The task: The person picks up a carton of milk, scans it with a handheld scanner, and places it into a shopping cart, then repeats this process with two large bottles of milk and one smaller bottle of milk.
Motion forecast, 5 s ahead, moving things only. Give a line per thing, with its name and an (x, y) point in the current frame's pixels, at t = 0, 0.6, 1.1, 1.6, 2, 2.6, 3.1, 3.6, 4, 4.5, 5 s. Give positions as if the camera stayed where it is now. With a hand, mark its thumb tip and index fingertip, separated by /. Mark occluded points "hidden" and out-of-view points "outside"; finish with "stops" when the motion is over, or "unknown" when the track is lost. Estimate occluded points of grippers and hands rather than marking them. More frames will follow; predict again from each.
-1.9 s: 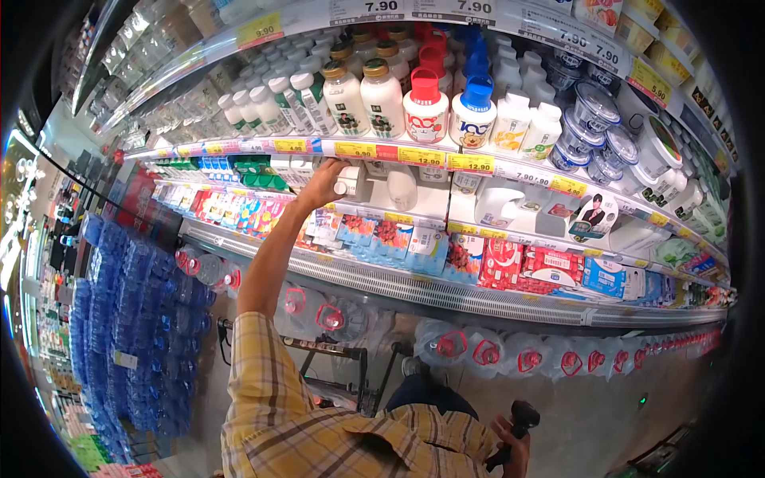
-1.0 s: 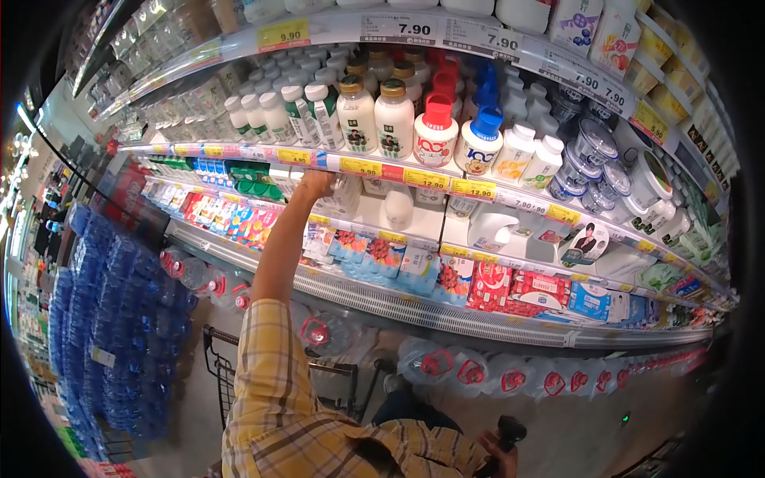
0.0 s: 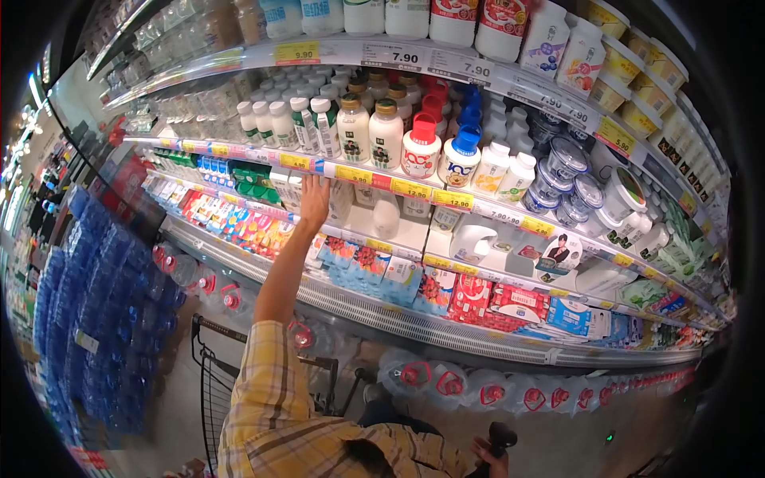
white and yellow fresh milk carton: hidden (255, 468) (255, 468) (255, 468) (255, 468) (255, 468) (237, 465) outside outside (400, 471) (407, 456)
black handheld barcode scanner: (500, 442) (475, 423) (362, 466) (350, 470) (334, 477) outside outside (346, 475) (381, 449) (454, 436) (485, 437)
left hand: (324, 196)/(328, 176) (283, 456)/(276, 451) outside/(374, 470) outside/(272, 472) (258, 464)/(243, 455) (254, 457)/(243, 449) (247, 473)/(235, 465) outside outside outside/(355, 450) (356, 473)/(371, 437)
right hand: (484, 451)/(485, 438) (466, 432)/(467, 415) outside/(358, 466) outside/(350, 464) outside/(339, 472) outside/(349, 475) outside/(353, 474) outside/(342, 473) (383, 455)/(369, 452) (456, 456)/(441, 438) (451, 471)/(461, 439)

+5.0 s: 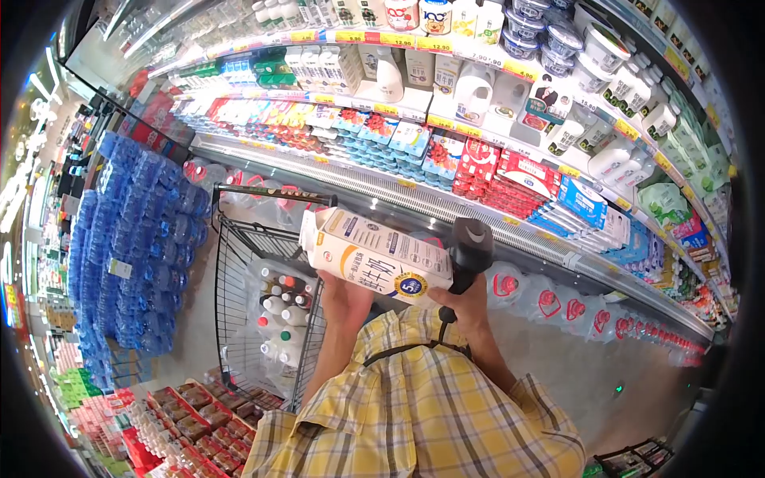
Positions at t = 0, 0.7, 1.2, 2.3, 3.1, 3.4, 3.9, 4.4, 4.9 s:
white and yellow fresh milk carton: (378, 256) (382, 256) (374, 261) (389, 256) (379, 254) (361, 247) (349, 237) (362, 234) (397, 239)
black handheld barcode scanner: (470, 252) (464, 265) (455, 269) (463, 257) (462, 266) (453, 285) (427, 305) (460, 262) (473, 254)
left hand: (322, 272)/(347, 240) (335, 247)/(365, 231) (333, 243)/(378, 222) (351, 247)/(383, 234) (342, 235)/(370, 224) (321, 227)/(362, 212) (312, 223)/(335, 207) (332, 221)/(352, 208) (398, 241)/(397, 218)
right hand: (429, 292)/(444, 256) (427, 316)/(448, 264) (439, 294)/(440, 272) (431, 307)/(446, 259) (434, 311)/(455, 270) (443, 334)/(439, 306) (430, 348)/(420, 333) (444, 293)/(443, 266) (448, 300)/(453, 261)

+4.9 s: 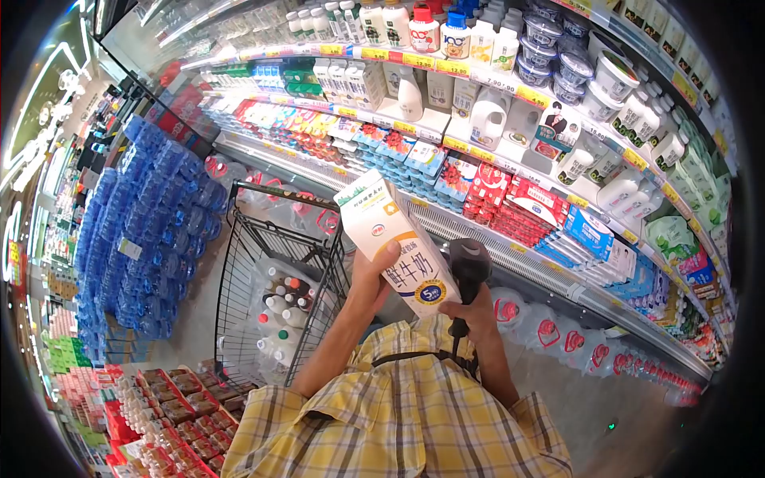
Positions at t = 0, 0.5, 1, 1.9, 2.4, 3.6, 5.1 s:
white and yellow fresh milk carton: (397, 245) (417, 257) (404, 266) (410, 262) (411, 256) (344, 177) (384, 201)
black handheld barcode scanner: (469, 268) (486, 279) (472, 284) (475, 282) (474, 277) (441, 260) (472, 278)
left hand: (395, 244)/(398, 226) (402, 249)/(387, 219) (383, 252)/(377, 231) (387, 238)/(384, 229) (393, 229)/(390, 224) (348, 193)/(340, 164) (376, 191)/(376, 180)
right hand: (439, 309)/(449, 274) (462, 318)/(474, 278) (453, 317)/(464, 286) (455, 307)/(460, 283) (450, 302)/(459, 282) (420, 268)/(435, 262) (457, 276)/(462, 275)

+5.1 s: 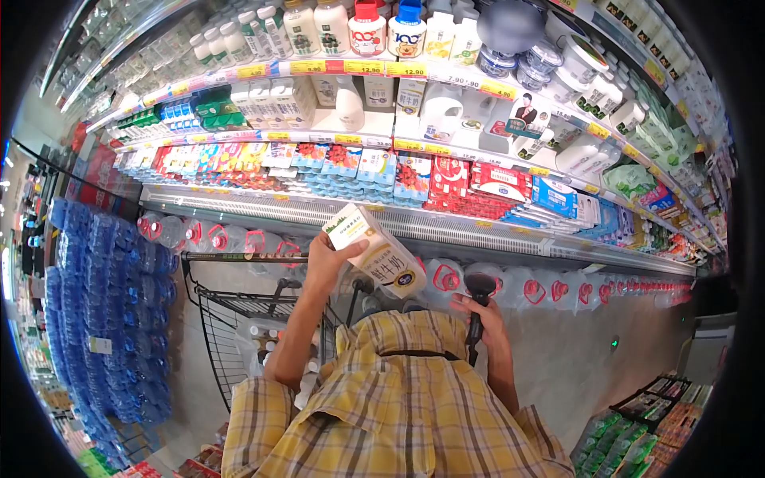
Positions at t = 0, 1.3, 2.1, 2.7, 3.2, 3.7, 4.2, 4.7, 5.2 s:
white and yellow fresh milk carton: (375, 251) (376, 212) (380, 151) (407, 113) (407, 106) stops
black handheld barcode scanner: (479, 294) (502, 294) (510, 317) (511, 351) (507, 362) (506, 357) (505, 350) (502, 354) (500, 358)
left hand: (365, 244)/(356, 228) (369, 197)/(359, 185) (386, 160)/(367, 126) (408, 126)/(401, 98) (413, 117)/(402, 92) (415, 111)/(409, 89) (413, 107)/(405, 93) (408, 107)/(401, 95) (410, 107)/(406, 99)
right hand: (467, 299)/(467, 292) (493, 295)/(491, 289) (501, 317)/(500, 314) (502, 348)/(502, 349) (498, 358)/(498, 360) (496, 356)/(497, 358) (495, 348)/(497, 351) (491, 353)/(493, 354) (489, 358)/(491, 358)

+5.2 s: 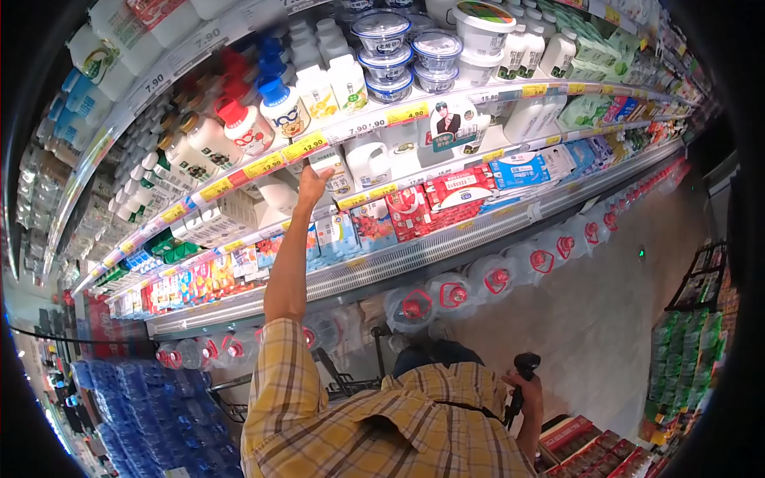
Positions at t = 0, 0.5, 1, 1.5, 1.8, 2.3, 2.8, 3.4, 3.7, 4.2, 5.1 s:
black handheld barcode scanner: (525, 368) (523, 381) (516, 391) (521, 389) (526, 385) (532, 373) (536, 368) (540, 362) (541, 361) (535, 362) (523, 361)
left hand: (332, 170)/(326, 163) (330, 178)/(316, 163) (329, 169)/(323, 166) (327, 168)/(319, 164) (334, 171)/(322, 162) (332, 166)/(318, 162) (332, 167)/(319, 159) (331, 175)/(314, 166) (320, 176)/(304, 167) (319, 175)/(303, 163) (333, 169)/(316, 159)
right hand: (513, 375)/(517, 369) (512, 386)/(515, 382) (506, 397)/(508, 394) (509, 397)/(513, 394) (516, 393)/(519, 391) (521, 385)/(526, 380) (525, 381)/(531, 374) (530, 373)/(535, 367) (531, 372)/(535, 367) (525, 372)/(530, 366) (513, 370)/(519, 367)

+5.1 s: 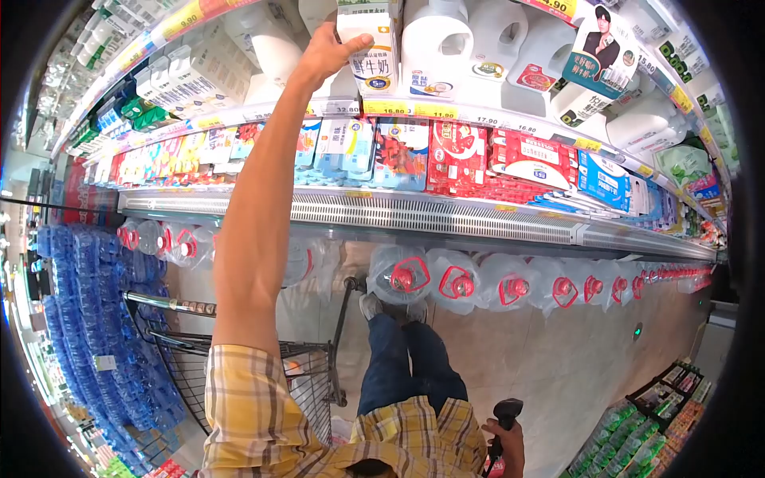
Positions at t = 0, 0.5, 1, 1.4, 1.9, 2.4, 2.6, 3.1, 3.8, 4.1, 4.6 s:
black handheld barcode scanner: (507, 416) (502, 423) (501, 421) (500, 420) (500, 420) (502, 422) (507, 417) (522, 391) (509, 379) stops
left hand: (377, 38)/(356, 24) (376, 38)/(359, 23) (375, 36)/(355, 13) (374, 35)/(354, 11) (376, 40)/(354, 13) (372, 61)/(350, 31) (372, 129)/(344, 102) (362, 365)/(350, 343) (338, 415)/(328, 404) (297, 426)/(272, 423) (299, 403)/(292, 401)
right hand: (492, 423)/(498, 418) (487, 429)/(493, 424) (485, 429)/(492, 422) (482, 429)/(489, 421) (483, 429)/(491, 421) (486, 431)/(493, 424) (490, 428)/(498, 419) (508, 406)/(512, 396) (493, 398)/(500, 384) stops

